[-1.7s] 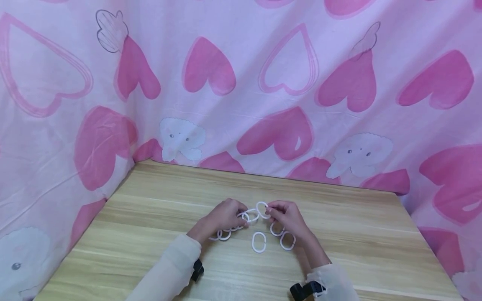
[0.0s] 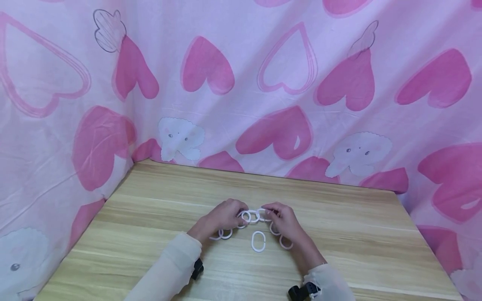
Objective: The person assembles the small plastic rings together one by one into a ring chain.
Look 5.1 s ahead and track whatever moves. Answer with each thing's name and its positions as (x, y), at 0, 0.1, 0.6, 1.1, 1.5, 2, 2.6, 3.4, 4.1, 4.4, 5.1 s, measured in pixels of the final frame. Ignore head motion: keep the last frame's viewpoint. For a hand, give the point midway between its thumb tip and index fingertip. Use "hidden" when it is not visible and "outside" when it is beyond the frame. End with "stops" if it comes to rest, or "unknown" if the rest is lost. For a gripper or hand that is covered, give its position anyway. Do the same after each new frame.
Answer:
white plastic ring: (258, 242) (258, 242) (258, 242) (258, 242) (258, 242) (258, 242) (260, 245) (263, 253) (280, 217) stops
left hand: (249, 222) (249, 222) (247, 224) (261, 214) (261, 214) (261, 214) (261, 215) (260, 214) stops
right hand: (265, 212) (265, 211) (269, 213) (269, 212) (272, 210) (261, 241) (259, 250) (261, 247) (287, 221) (286, 218) (284, 217)

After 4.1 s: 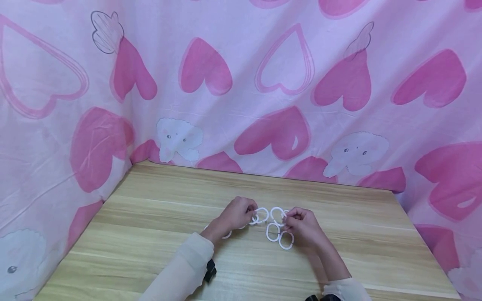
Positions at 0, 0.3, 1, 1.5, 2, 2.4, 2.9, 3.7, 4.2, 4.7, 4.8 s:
white plastic ring: (279, 217) (279, 216) (277, 215) (272, 215) (269, 216) (274, 214) stops
left hand: (257, 214) (257, 214) (256, 217) (255, 215) (256, 216) (259, 214) (265, 213) (272, 222) stops
right hand: (285, 221) (285, 218) (282, 217) (279, 215) (275, 216) (279, 214) (281, 212) (288, 206) (294, 209) (294, 211) (298, 211)

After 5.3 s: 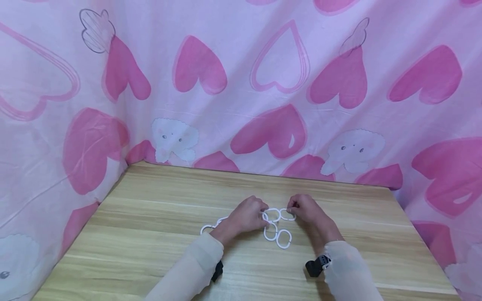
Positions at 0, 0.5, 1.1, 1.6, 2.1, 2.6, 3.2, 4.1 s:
white plastic ring: (288, 214) (286, 210) (287, 210) (280, 216) (276, 218) (280, 213) (282, 213) (279, 210)
left hand: (269, 221) (269, 221) (267, 221) (267, 220) (267, 220) (267, 221) (266, 225) (278, 211)
right hand: (289, 212) (291, 208) (293, 212) (287, 220) (282, 222) (285, 213) (283, 209) (281, 208)

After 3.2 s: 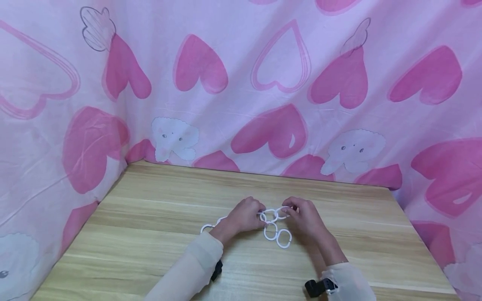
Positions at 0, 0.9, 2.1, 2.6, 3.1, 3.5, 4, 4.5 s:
white plastic ring: (270, 231) (270, 231) (270, 230) (301, 232) (298, 231) (297, 227) (293, 218) (288, 213)
white plastic ring: (284, 238) (284, 238) (285, 241) (301, 247) stops
left hand: (266, 224) (278, 211) (276, 211) stops
right hand: (284, 209) (281, 208) (278, 240) (301, 235) (303, 229) (302, 225) (299, 218) (295, 213)

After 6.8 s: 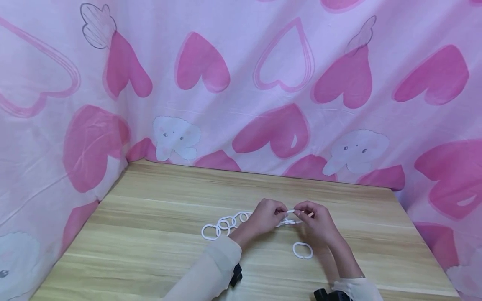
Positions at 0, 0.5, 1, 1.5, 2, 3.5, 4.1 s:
white plastic ring: (293, 216) (292, 214) (292, 215) (290, 215) (290, 215) (294, 217) (297, 227)
white plastic ring: (303, 250) (303, 250) (303, 250) (303, 248) (302, 233) (299, 220) (306, 221)
right hand: (297, 211) (306, 227) (302, 247) (303, 246) (305, 230) (304, 220) (310, 217)

